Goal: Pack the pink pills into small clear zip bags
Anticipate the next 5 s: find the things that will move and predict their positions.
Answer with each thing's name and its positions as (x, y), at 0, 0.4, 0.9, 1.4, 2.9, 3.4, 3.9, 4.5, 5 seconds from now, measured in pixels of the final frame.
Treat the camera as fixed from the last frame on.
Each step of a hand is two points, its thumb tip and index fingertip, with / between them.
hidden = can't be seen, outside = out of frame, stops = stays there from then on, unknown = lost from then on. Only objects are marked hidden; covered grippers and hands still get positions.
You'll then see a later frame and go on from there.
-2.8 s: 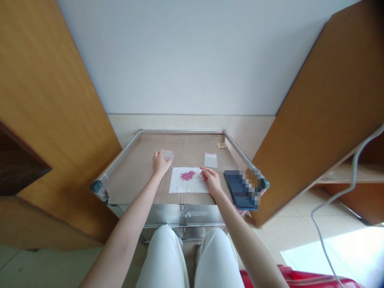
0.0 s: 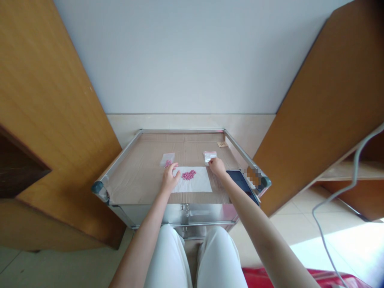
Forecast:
small clear zip bag: (210, 157) (212, 154) (210, 154) (187, 163) (183, 173) (182, 173) stops
left hand: (178, 171)/(178, 164) (178, 171)/(178, 164) (180, 169)/(181, 168) (181, 163)/(183, 163) (182, 175)/(184, 164) (188, 178)/(184, 163) stops
right hand: (210, 162)/(210, 164) (217, 155)/(215, 156) (219, 152)/(216, 153) (201, 171)/(198, 170) (189, 171)/(188, 172) (187, 169)/(187, 170) (187, 172)/(187, 173) (194, 182)/(193, 181) (186, 171)/(185, 173)

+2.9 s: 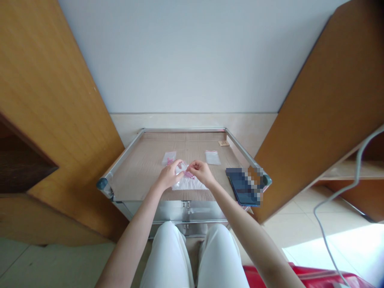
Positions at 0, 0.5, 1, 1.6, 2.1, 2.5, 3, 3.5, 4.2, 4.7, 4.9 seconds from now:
right hand: (190, 169)/(189, 169) (188, 167)/(188, 168) (188, 169)/(188, 170) (195, 179)/(194, 179) (187, 168)/(187, 170) (191, 166)/(189, 171) (197, 175)/(196, 174) (196, 175)/(196, 176) (193, 167)/(189, 168) (198, 171)/(197, 172) (198, 172)/(197, 172)

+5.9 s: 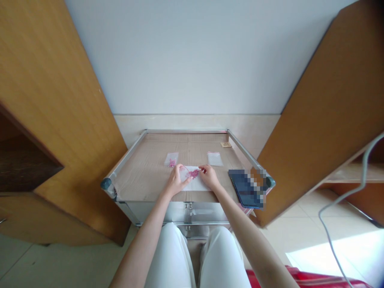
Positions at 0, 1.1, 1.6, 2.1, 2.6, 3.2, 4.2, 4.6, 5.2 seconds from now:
left hand: (190, 178)/(184, 167) (190, 178)/(185, 168) (190, 178)/(184, 168) (190, 178)/(184, 167) (190, 178)/(184, 168) (190, 178)/(184, 167) (190, 177)/(184, 167) (189, 177)/(184, 166) (184, 172)/(182, 167)
right hand: (201, 170)/(198, 168) (190, 170)/(188, 173) (201, 170)/(197, 168) (200, 168)/(199, 169) (193, 168)/(190, 169) (197, 171)/(195, 171) (188, 169)/(186, 172) stops

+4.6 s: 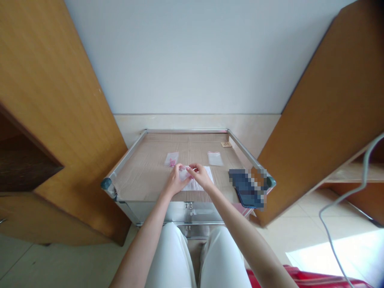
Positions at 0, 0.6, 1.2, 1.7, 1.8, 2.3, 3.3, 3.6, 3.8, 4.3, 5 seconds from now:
small clear zip bag: (184, 174) (185, 176) (186, 183) (187, 184) (188, 184) (188, 186) (189, 187) (189, 187) (190, 186) (187, 180) (188, 176)
left hand: (189, 177)/(184, 166) (184, 172)/(182, 167) (185, 173)/(185, 175) (184, 174)/(185, 175) (185, 174)/(186, 176) (186, 176)/(186, 177) (186, 177)/(186, 179) (186, 177)/(186, 179) (185, 176)/(185, 179) (182, 174)/(181, 177) (195, 182)/(184, 167)
right hand: (188, 169)/(188, 168) (188, 169)/(189, 170) (187, 174)/(188, 176) (188, 174)/(187, 176) (188, 175)/(187, 177) (187, 176)/(189, 179) (199, 175)/(198, 178) (194, 177)/(196, 180) (196, 176)/(197, 179) (195, 173)/(196, 176) (193, 166)/(193, 169)

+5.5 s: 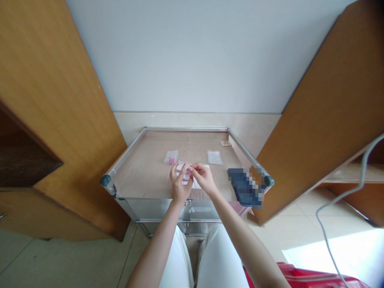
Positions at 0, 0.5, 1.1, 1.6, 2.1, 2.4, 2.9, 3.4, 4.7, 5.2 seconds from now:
small clear zip bag: (185, 174) (171, 151) (176, 154) (173, 157) stops
small clear zip bag: (214, 157) (214, 157) (214, 157) (214, 157) (214, 155) (214, 153) (202, 159) (193, 169) (192, 171) (192, 173)
left hand: (191, 176)/(187, 164) (174, 151)/(168, 144) (181, 152)/(172, 145) (180, 164)/(177, 153) (178, 159)/(179, 151) (185, 164)/(188, 161) (191, 159)/(197, 162) (189, 165)/(189, 167) (199, 180)/(193, 162) (198, 182)/(194, 164)
right hand: (191, 169)/(190, 171) (206, 167)/(204, 169) (206, 168)/(204, 170) (212, 163)/(212, 159) (212, 161)/(211, 162) (218, 153)/(216, 153) (212, 160)/(209, 157) (205, 164)/(200, 163) (195, 170)/(195, 172) (196, 168)/(194, 172)

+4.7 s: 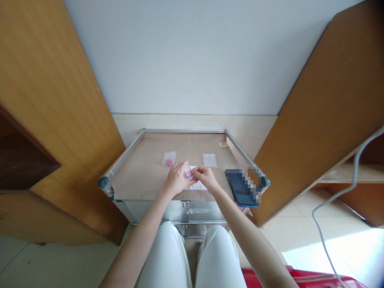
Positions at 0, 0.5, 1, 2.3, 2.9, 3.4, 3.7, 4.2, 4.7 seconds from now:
small clear zip bag: (189, 172) (189, 174) (188, 175) (188, 171) (187, 174) (186, 175) (183, 176) (180, 173) (181, 173)
left hand: (196, 181)/(190, 163) (195, 183)/(192, 165) (194, 184)/(193, 165) (186, 175)/(186, 177) (186, 171)/(186, 175) (191, 181)/(190, 165) (189, 180)/(189, 168) (186, 177)/(182, 168) (187, 179)/(183, 169)
right hand: (192, 172)/(192, 174) (193, 169)/(191, 173) (192, 173)/(191, 175) (191, 175)/(192, 175) (189, 173)/(185, 175) (187, 177)/(184, 171) (186, 176)/(185, 175) (195, 172)/(193, 174) (194, 177)/(192, 177)

